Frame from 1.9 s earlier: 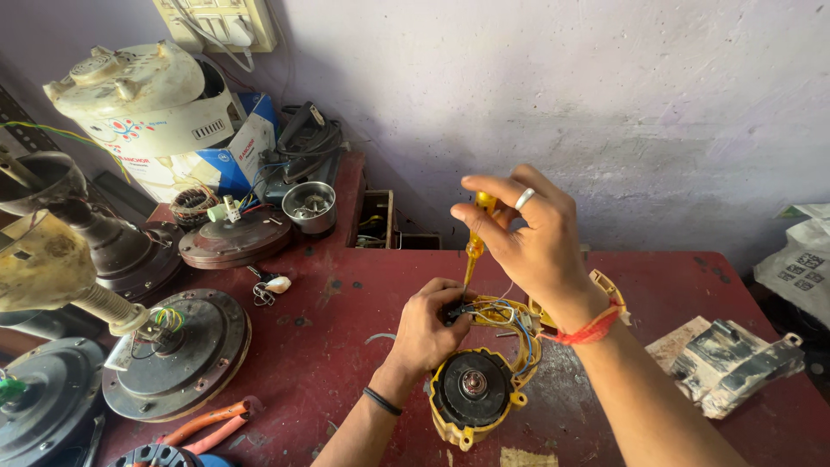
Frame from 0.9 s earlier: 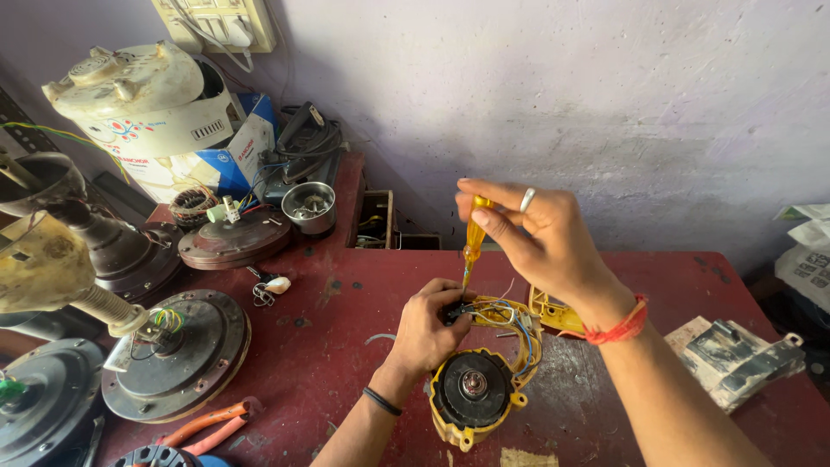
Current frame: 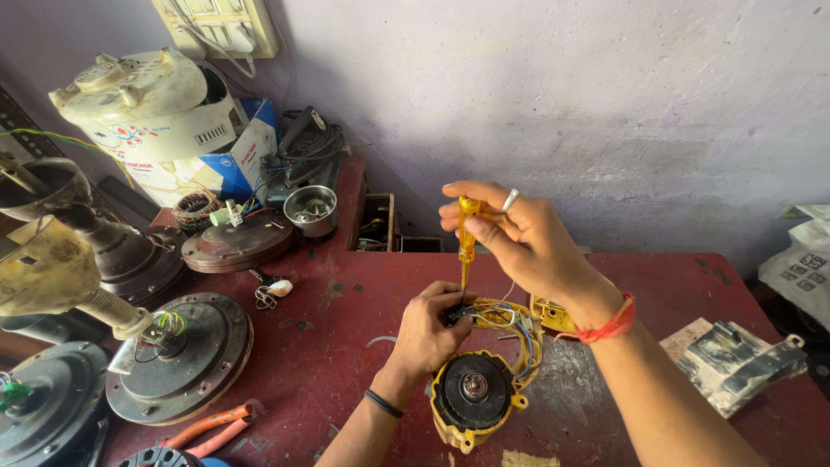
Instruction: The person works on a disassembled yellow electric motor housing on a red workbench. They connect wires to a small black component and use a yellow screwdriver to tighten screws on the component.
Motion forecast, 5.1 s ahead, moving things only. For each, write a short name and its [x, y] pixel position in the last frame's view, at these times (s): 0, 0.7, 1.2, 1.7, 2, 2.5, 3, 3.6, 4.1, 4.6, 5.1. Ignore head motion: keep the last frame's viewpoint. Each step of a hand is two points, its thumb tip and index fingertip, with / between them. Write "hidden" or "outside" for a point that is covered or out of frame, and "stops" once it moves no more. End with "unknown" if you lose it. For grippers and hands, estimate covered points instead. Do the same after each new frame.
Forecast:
yellow screwdriver: [467, 244] [464, 244] [466, 238] [472, 238] [466, 233] [467, 241] [491, 245] [478, 247] [475, 258] [680, 249] [625, 368]
left hand: [467, 322]/[472, 296] [467, 322]/[472, 297] [467, 322]/[474, 297] [468, 320]/[474, 296] [468, 320]/[474, 297] [467, 321]/[474, 298] [470, 321]/[475, 299] [470, 321]/[475, 298] [468, 321]/[472, 298] [462, 338]/[457, 288] [462, 338]/[466, 299]
right hand: [466, 222]/[451, 190] [468, 218]/[451, 191] [463, 224]/[456, 186] [473, 227]/[472, 192] [473, 222]/[454, 184] [469, 223]/[462, 196] [486, 215]/[491, 207] [470, 178]/[476, 223] [474, 172]/[472, 216] [655, 224]/[630, 262] [558, 370]/[572, 387]

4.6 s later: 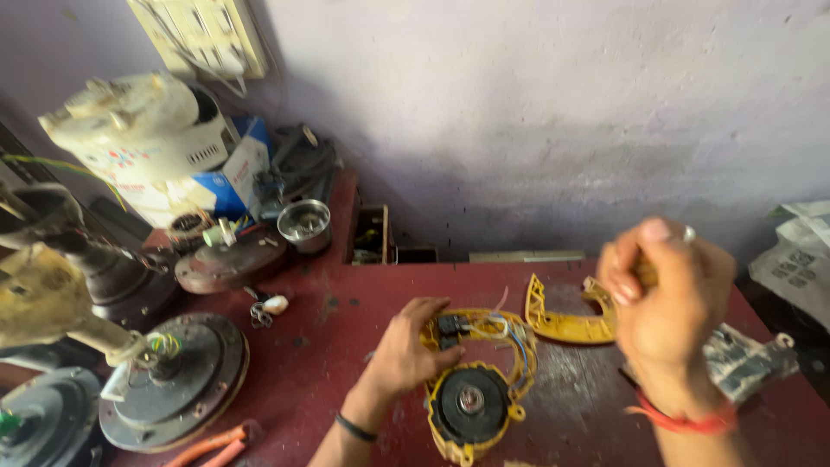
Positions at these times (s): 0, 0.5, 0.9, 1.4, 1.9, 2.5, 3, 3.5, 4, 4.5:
yellow screwdriver: [645, 274] [603, 388] [632, 447] [601, 436] stops
left hand: [458, 356]/[452, 305] [459, 355]/[461, 315] [462, 355]/[464, 314] [468, 355]/[463, 318] [471, 343]/[461, 314] [472, 346]/[467, 314] [493, 306]/[499, 304] [501, 310]/[502, 309] [496, 306]/[497, 312] [500, 313]/[496, 317]
right hand: [636, 239]/[615, 277] [555, 382]/[570, 400] [535, 413]/[551, 401] [543, 388]/[543, 378] [511, 341]/[519, 338] [509, 301]/[515, 307] [503, 299]/[501, 295] [514, 310]/[516, 307] [511, 315]/[511, 314] [513, 307]/[513, 321]

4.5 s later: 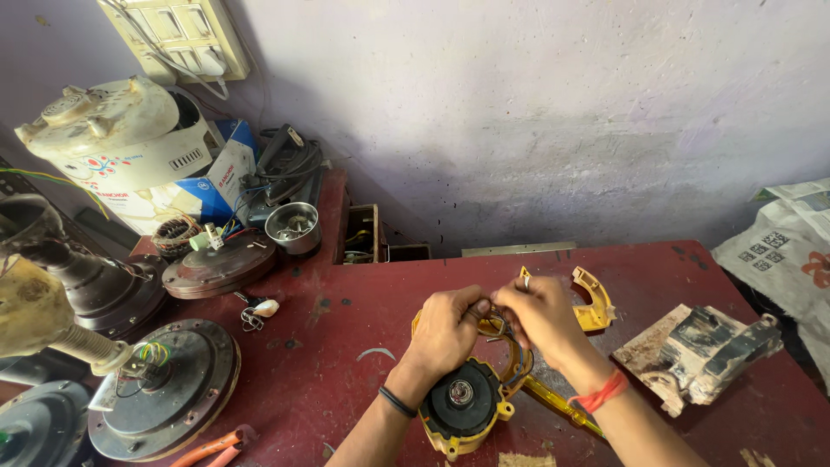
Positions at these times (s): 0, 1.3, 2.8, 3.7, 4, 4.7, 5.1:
left hand: [484, 301]/[481, 305] [462, 278]/[464, 283] [482, 287]/[477, 289] [512, 317]/[497, 297] [512, 316]/[493, 293] [496, 301]/[507, 293] [499, 310]/[510, 300]
right hand: [498, 294]/[499, 308] [497, 321]/[491, 309] [506, 312]/[508, 299] [526, 301]/[524, 301] [530, 309]/[519, 305] [523, 319]/[517, 304] [525, 313]/[518, 295]

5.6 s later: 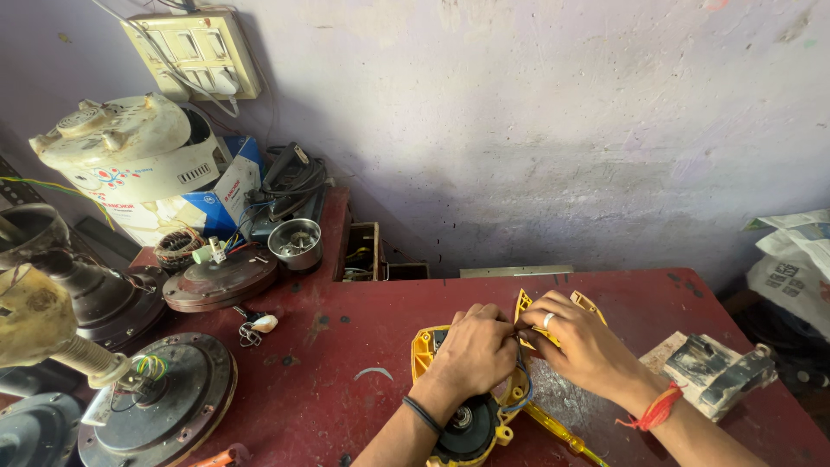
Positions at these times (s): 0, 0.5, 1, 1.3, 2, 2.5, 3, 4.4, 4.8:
left hand: [510, 342]/[510, 339] [510, 333]/[513, 323] [512, 333]/[516, 326] [511, 331]/[514, 327] [504, 333]/[510, 327] [502, 336]/[506, 329] [500, 337]/[506, 328] [500, 334]/[507, 331] [498, 336]/[505, 336]
right hand: [533, 337]/[524, 322] [522, 327]/[528, 322] [526, 322]/[535, 330] [529, 326]/[525, 322] [526, 343]/[526, 330] [525, 332]/[524, 333] [535, 344]/[519, 328] [535, 343]/[520, 332] [519, 330]/[526, 343]

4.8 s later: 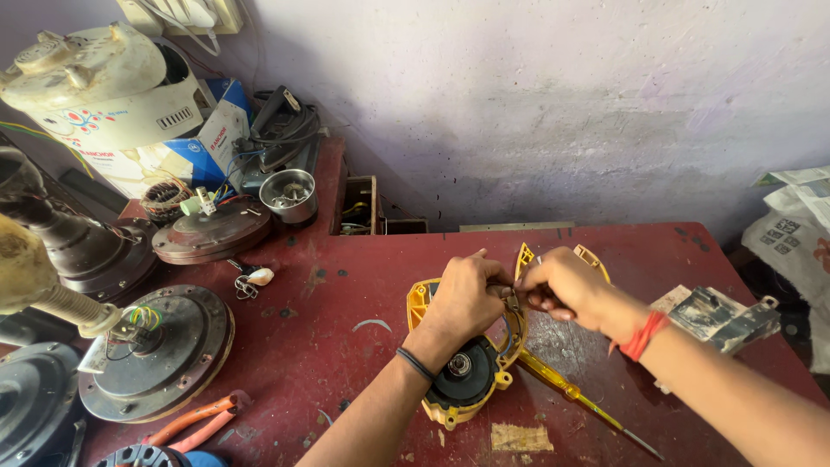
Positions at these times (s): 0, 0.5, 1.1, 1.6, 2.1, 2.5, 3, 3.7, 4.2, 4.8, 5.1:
left hand: [500, 285]/[507, 285] [502, 283]/[507, 280] [483, 254]/[491, 239] [504, 274]/[516, 260] [513, 282]/[512, 276] [505, 286]/[510, 275] [497, 285]/[506, 281] [495, 293]/[502, 271] [489, 285]/[496, 277] [492, 288]/[499, 282] [493, 293]/[498, 287]
right hand: [520, 280]/[527, 293] [537, 289]/[525, 276] [538, 295]/[535, 291] [500, 299]/[510, 297] [518, 315]/[526, 313] [522, 319]/[527, 309] [520, 300]/[519, 284] [518, 284]/[524, 284] [521, 289]/[525, 292] [525, 300]/[523, 294] [521, 316]/[521, 295]

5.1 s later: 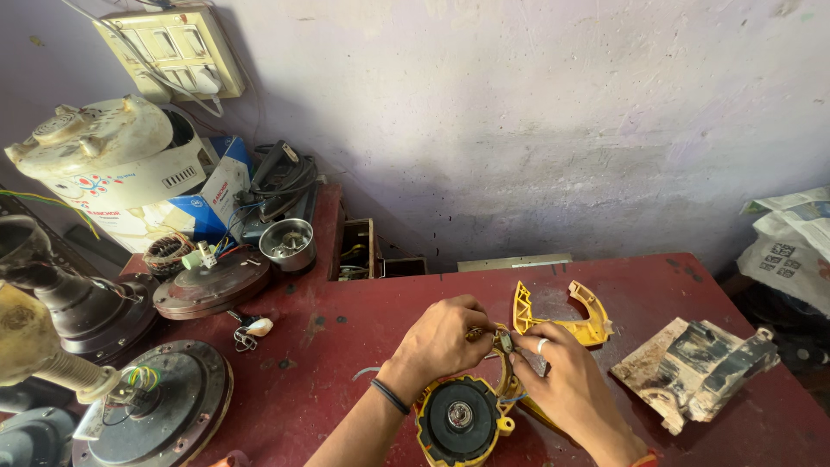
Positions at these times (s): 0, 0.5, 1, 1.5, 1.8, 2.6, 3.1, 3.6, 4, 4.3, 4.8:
left hand: [487, 337]/[492, 330] [485, 327]/[488, 320] [486, 336]/[487, 328] [482, 330]/[488, 325] [470, 325]/[479, 322] [475, 330]/[476, 329] [471, 331]/[473, 309] [465, 328]/[469, 310] [466, 335]/[483, 322] [483, 332]/[481, 326] [473, 318]/[486, 302]
right hand: [516, 359]/[516, 338] [516, 330]/[527, 335] [513, 322]/[534, 324] [514, 355]/[515, 338] [508, 355]/[505, 328] [509, 325]/[509, 330] [499, 315]/[505, 323] [501, 333]/[501, 327] [500, 346]/[498, 336] [515, 360]/[518, 347] [509, 366]/[513, 354]

